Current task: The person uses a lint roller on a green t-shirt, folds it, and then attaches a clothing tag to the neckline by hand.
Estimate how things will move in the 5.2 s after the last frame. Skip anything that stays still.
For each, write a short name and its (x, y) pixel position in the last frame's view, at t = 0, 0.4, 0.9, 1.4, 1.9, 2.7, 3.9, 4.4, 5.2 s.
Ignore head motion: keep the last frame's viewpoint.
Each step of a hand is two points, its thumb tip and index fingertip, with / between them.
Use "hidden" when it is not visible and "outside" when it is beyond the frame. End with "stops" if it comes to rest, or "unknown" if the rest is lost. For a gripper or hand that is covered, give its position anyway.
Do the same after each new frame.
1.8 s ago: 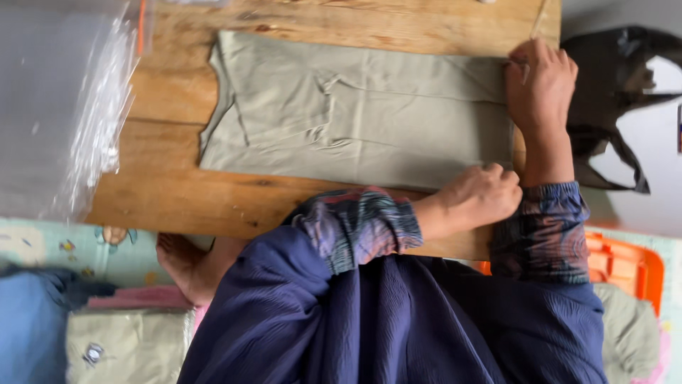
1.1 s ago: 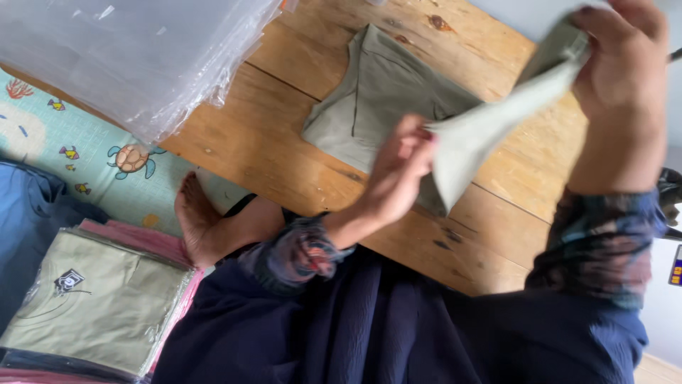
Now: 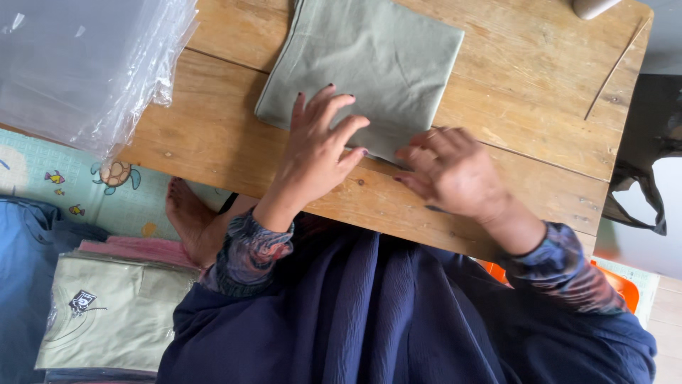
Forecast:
green t-shirt: (360, 75) (389, 74) (387, 90) (379, 64) (388, 74) (408, 77) (445, 60) (432, 70) (435, 103)
left hand: (362, 148)/(363, 123) (352, 185)/(351, 156) (375, 54)/(357, 1) (388, 71)/(369, 15) (382, 80)/(369, 22) (335, 49)/(349, 71) (386, 17)/outside (431, 92)/(435, 44) (436, 112)/(418, 67)
right hand: (397, 167)/(402, 153) (441, 176)/(452, 178) (413, 73)/(438, 24) (390, 103)/(412, 40) (425, 77)/(440, 35) (428, 84)/(433, 78) (444, 95)/(459, 47) (439, 103)/(455, 55) outside

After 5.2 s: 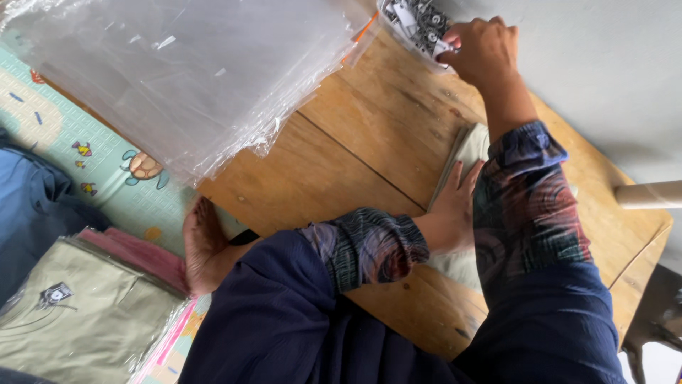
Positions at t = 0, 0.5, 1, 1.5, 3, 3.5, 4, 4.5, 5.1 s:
black clothing tag with string: (442, 47) (467, 25) (561, 49) (492, 229) (481, 232) (480, 234) (484, 235) stops
thin wooden stick: (640, 253) (640, 253) (640, 253) (640, 253) (617, 282) (543, 243) (538, 240) (537, 242) (543, 246)
left hand: (489, 243)/(480, 194) (485, 229)/(479, 204) (493, 246)/(505, 193) (441, 265)/(481, 218) (485, 205)/(488, 210) (486, 207)/(488, 211) (490, 211)/(492, 212) (490, 213)/(500, 209) (488, 215)/(500, 212)
right hand: (436, 56)/(445, 40) (465, 25)/(468, 29) (595, 42)/(608, 53) (597, 264)/(613, 255) (604, 266)/(588, 245) (532, 236)/(522, 228) (528, 235)/(520, 227) (521, 230)/(515, 224) (527, 234)/(520, 227)

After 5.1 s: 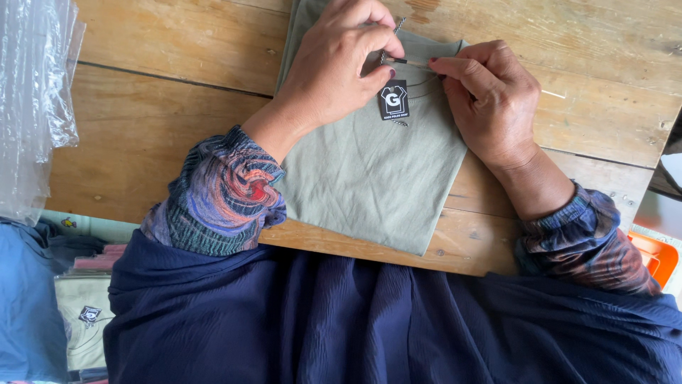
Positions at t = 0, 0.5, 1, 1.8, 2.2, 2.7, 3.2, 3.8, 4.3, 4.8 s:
black clothing tag with string: (393, 100) (396, 106) (394, 105) (395, 108) (396, 107) (396, 107) (413, 116) stops
thin wooden stick: (476, 75) (477, 76) (480, 75) (487, 85) (485, 86) (485, 105) (483, 140) (456, 138) (478, 100) (460, 125)
left hand: (389, 68)/(396, 55) (391, 79)/(420, 32) (392, 66)/(413, 50) (385, 76)/(407, 49) (386, 78)/(408, 50) (385, 73)/(407, 47) stops
right hand: (455, 66)/(435, 63) (452, 65)/(434, 68) (447, 66)/(431, 73) (443, 68)/(425, 75) (445, 69)/(423, 77) (444, 105)/(431, 99) (456, 142)/(451, 145) (410, 138)/(405, 123) (442, 102)/(446, 77) (406, 138)/(419, 108)

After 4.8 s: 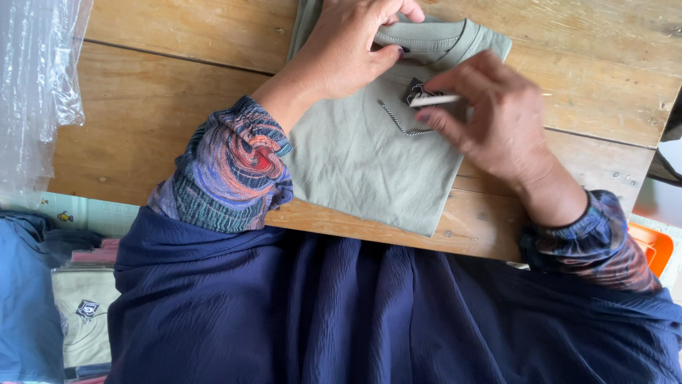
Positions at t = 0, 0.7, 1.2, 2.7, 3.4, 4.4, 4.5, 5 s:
black clothing tag with string: (419, 94) (422, 98) (429, 103) (438, 94) (439, 99) (437, 99) stops
thin wooden stick: (474, 96) (487, 86) (499, 73) (491, 75) (476, 82) (476, 88) (477, 89) (500, 82)
left hand: (392, 52)/(415, 21) (394, 49)/(415, 46) (417, 102)/(421, 81) (433, 76)/(436, 66) (432, 81)/(433, 65) (430, 83)/(431, 63) (420, 80)/(431, 63) (423, 77)/(432, 65)
right hand: (416, 115)/(429, 86) (453, 84)/(452, 82) (470, 61)/(467, 65) (459, 67)/(464, 73) (446, 85)/(449, 77) (447, 85)/(448, 87) (447, 90)/(447, 89) (462, 83)/(472, 85)

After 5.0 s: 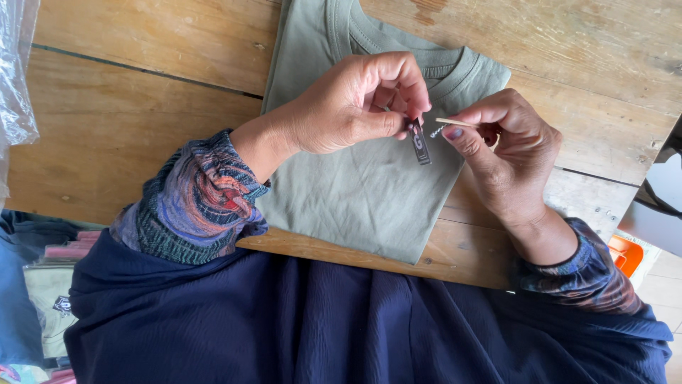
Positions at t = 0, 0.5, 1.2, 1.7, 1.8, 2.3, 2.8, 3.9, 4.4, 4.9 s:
black clothing tag with string: (420, 143) (424, 144) (415, 155) (417, 160) (416, 158) (401, 116) (393, 129) stops
thin wooden stick: (488, 128) (469, 132) (456, 139) (466, 143) (466, 141) (523, 125) (464, 117) (480, 96) (483, 104) (484, 104)
left hand: (408, 122)/(418, 113) (412, 128)/(419, 115) (413, 141)/(410, 125) (410, 147)/(415, 141) (406, 143)/(418, 137) (374, 91)/(399, 68) (385, 79)/(399, 70) (379, 68)/(382, 70) (393, 77)/(390, 79) (381, 79)/(386, 66)
right hand: (449, 125)/(459, 126) (435, 133)/(440, 131) (430, 149)/(435, 142) (435, 152)/(436, 148) (433, 150)/(432, 147) (486, 123)/(478, 85) (417, 120)/(418, 106) (455, 84)/(435, 76) (445, 90)/(425, 80) (439, 91)/(427, 90)

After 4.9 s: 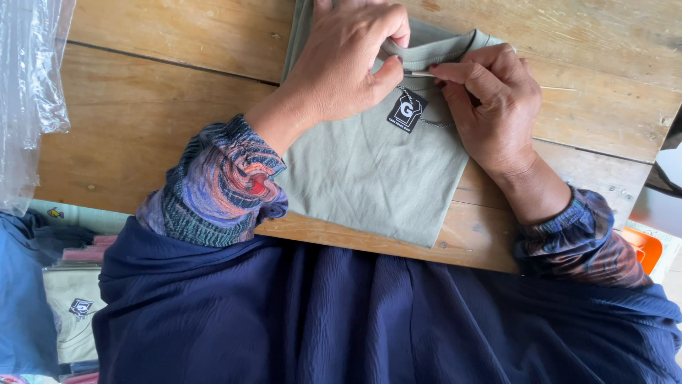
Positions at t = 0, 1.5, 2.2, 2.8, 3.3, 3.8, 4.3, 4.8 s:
green t-shirt: (382, 133) (381, 136) (375, 136) (378, 155) (381, 156) (388, 157) (390, 131) (401, 104)
black clothing tag with string: (406, 110) (416, 118) (430, 111) (429, 109) (424, 109) (425, 112) (423, 110) (431, 103)
thin wooden stick: (491, 81) (467, 102) (469, 95) (487, 80) (471, 72) (467, 78) (461, 76) (480, 75)
left hand: (390, 61)/(395, 47) (393, 66)/(395, 52) (394, 69)/(397, 52) (395, 65)/(393, 53) (390, 59)/(395, 41) (389, 65)/(399, 45) (392, 71)/(398, 54) (395, 75)/(401, 40)
right hand: (446, 72)/(435, 71) (423, 103)/(424, 97) (429, 94)/(431, 73) (439, 72)/(448, 59) (426, 71)/(428, 55) (425, 75)/(415, 66) (422, 80)/(421, 49) (437, 67)/(433, 67)

